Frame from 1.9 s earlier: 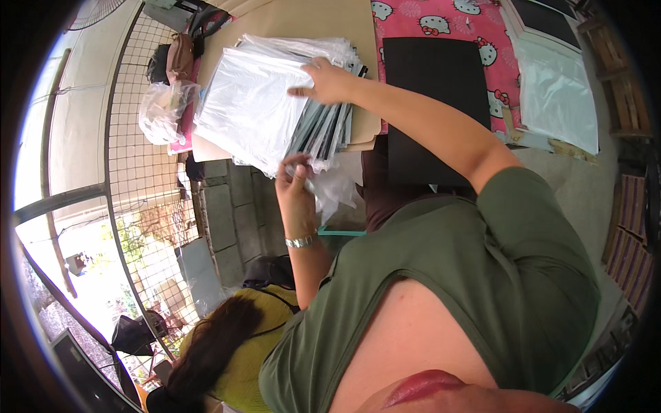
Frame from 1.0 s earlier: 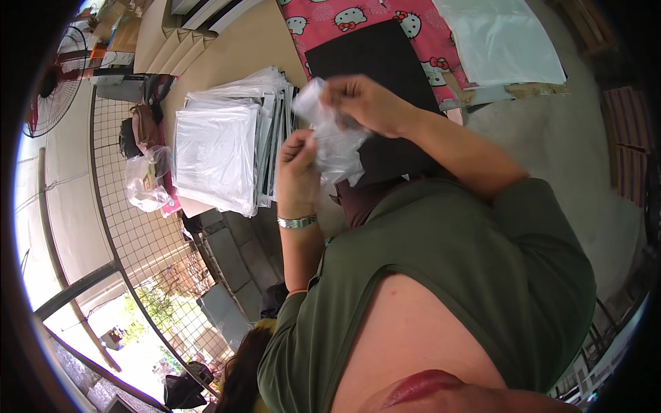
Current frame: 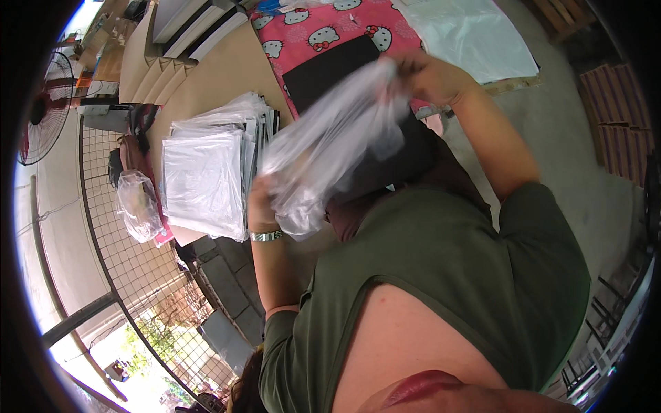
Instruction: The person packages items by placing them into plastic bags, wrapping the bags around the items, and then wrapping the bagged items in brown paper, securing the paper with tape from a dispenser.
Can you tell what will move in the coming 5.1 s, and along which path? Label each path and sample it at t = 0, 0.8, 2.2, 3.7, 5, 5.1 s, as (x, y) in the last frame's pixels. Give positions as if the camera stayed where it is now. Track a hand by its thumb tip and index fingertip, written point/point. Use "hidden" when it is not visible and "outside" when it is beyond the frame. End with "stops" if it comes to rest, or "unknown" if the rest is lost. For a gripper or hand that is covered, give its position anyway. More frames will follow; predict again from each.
clear plastic bag: (330, 145) (322, 65) (396, 213) (181, 183) (199, 176) (199, 178)
black sheet: (362, 124) (362, 124) (396, 213) (185, 190) (202, 176) (202, 177)
left hand: (268, 182)/(276, 171) (281, 82)/(282, 89) (313, 191)/(322, 173) (206, 229)/(205, 232) (230, 157)/(228, 159) (227, 159)/(226, 162)
right hand: (388, 82)/(376, 87) (365, 39)/(369, 37) (442, 142)/(416, 137) (220, 138)/(207, 128) (272, 136)/(264, 129) (267, 146)/(258, 136)

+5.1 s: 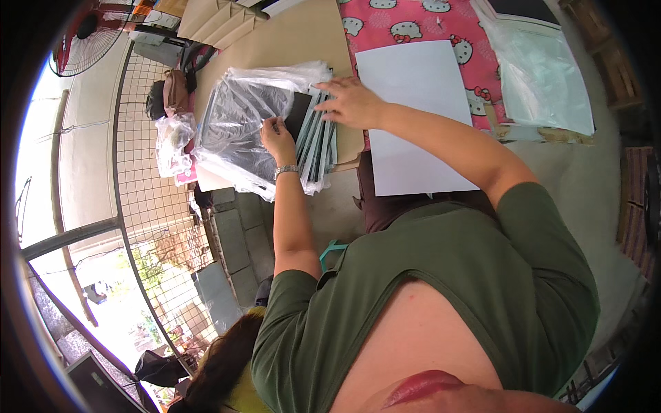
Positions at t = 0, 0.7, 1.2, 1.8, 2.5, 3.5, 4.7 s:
clear plastic bag: hidden hidden hidden (528, 86) (529, 118) (451, 152) (403, 136)
left hand: (281, 116)/(279, 119) (308, 117)/(299, 110) (357, 103)/(360, 93) (370, 117)/(372, 112) (450, 161)/(449, 119) (420, 133)/(405, 123) (325, 130)/(336, 107)
right hand: (329, 116)/(322, 103) (441, 72)/(449, 46) (518, 113)/(508, 99) (529, 96)/(530, 90) (469, 126)/(471, 122) (450, 124)/(452, 121) (471, 119)/(467, 122)

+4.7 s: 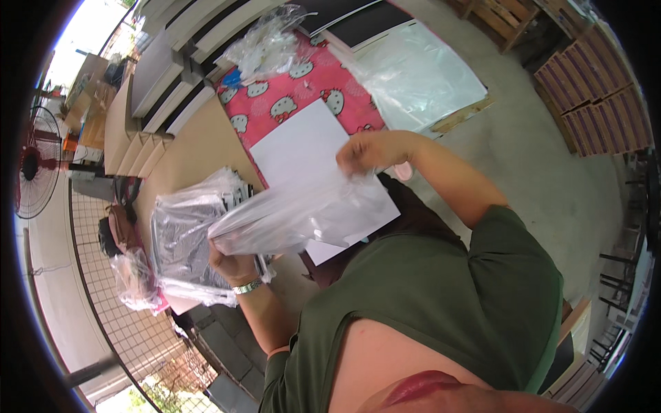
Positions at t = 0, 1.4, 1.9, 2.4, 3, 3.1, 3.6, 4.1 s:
white sheet: (318, 170) (318, 170) (288, 180) (282, 143) (247, 133) (252, 130) (158, 223) (190, 276)
clear plastic bag: (299, 215) (286, 120) (224, 230) (279, 146) (228, 158) (237, 149) (143, 259) (184, 287)
left hand: (239, 238)/(241, 214) (238, 142)/(238, 149) (172, 209)/(180, 201) (265, 209)/(270, 203) (250, 178)/(241, 171) (272, 189)/(264, 183) (208, 257)/(201, 257) (248, 303)/(247, 302)
right hand: (347, 169)/(346, 173) (314, 98)/(319, 95) (322, 77)/(301, 70) (371, 147)/(361, 137) (317, 117)/(314, 107) (331, 136)/(330, 125) (235, 163)/(231, 159) (212, 210)/(217, 209)

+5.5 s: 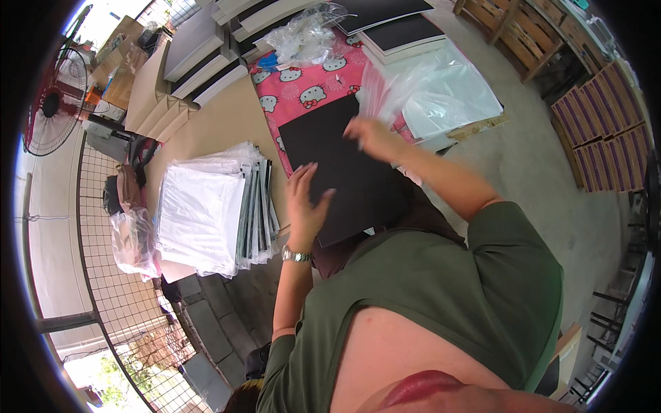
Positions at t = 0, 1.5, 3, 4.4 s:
black sheet: (343, 170) (343, 170) (343, 170) (339, 193)
clear plastic bag: (387, 95) (324, 242) (303, 122) (343, 189)
left hand: (331, 190)/(315, 166) (256, 226)/(270, 221) (265, 138)/(268, 137) (244, 232)/(252, 207)
right hand: (363, 133)/(352, 127) (374, 233)/(356, 236) (350, 98)/(349, 92) (427, 149)/(412, 145)

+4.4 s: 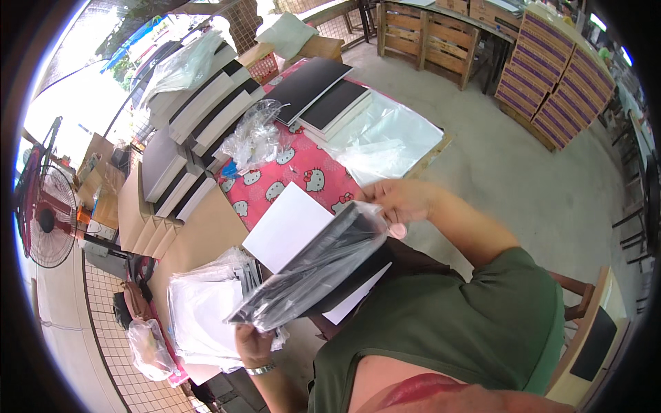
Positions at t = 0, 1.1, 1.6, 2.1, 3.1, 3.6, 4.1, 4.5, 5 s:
black sheet: (320, 271) (290, 201) (259, 186) (178, 303) (208, 314) stops
clear plastic bag: (310, 268) (290, 202) (259, 187) (178, 303) (206, 314) stops
clear plastic bag: hidden hidden hidden hidden (365, 164) (339, 253) (321, 258) (324, 284) (288, 264)
left hand: (250, 322)/(252, 301) (278, 273)/(271, 265) (284, 246)/(279, 244) (220, 325)/(221, 328) (275, 292)/(269, 289) (310, 255)/(311, 259) (286, 263)/(290, 257) (268, 313)/(270, 296) (242, 281)/(246, 267)
right hand: (371, 211)/(359, 212) (345, 194)/(335, 183) (321, 199)/(320, 184) (336, 134)/(341, 121) (379, 169)/(379, 167) (317, 237)/(320, 234) (303, 244)/(303, 247) (343, 252)/(340, 258) (328, 216)/(319, 219)

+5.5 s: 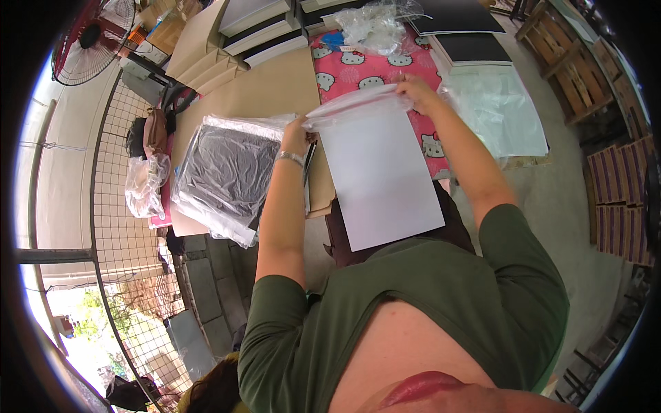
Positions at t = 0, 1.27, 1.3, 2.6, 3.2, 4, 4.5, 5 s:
white sheet: (378, 173) (386, 170) (390, 168) (376, 89) (370, 99) (395, 175) (280, 113) (356, 103)
clear plastic bag: (356, 106) (372, 103) (373, 102) (366, 61) (362, 77) (395, 176) (281, 113) (360, 104)
left hand: (309, 116)/(316, 116) (264, 116)/(280, 117) (261, 113)/(278, 114) (307, 102)/(308, 102) (338, 101)/(327, 91) (355, 232)/(351, 234) (282, 211)/(271, 211) (209, 255)/(212, 254)
right hand: (399, 90)/(396, 81) (471, 69)/(455, 67) (478, 64)/(461, 62) (454, 71)/(446, 65) (411, 92)/(415, 80) (441, 226)/(445, 210) (376, 111)/(377, 95) (417, 86)/(419, 83)

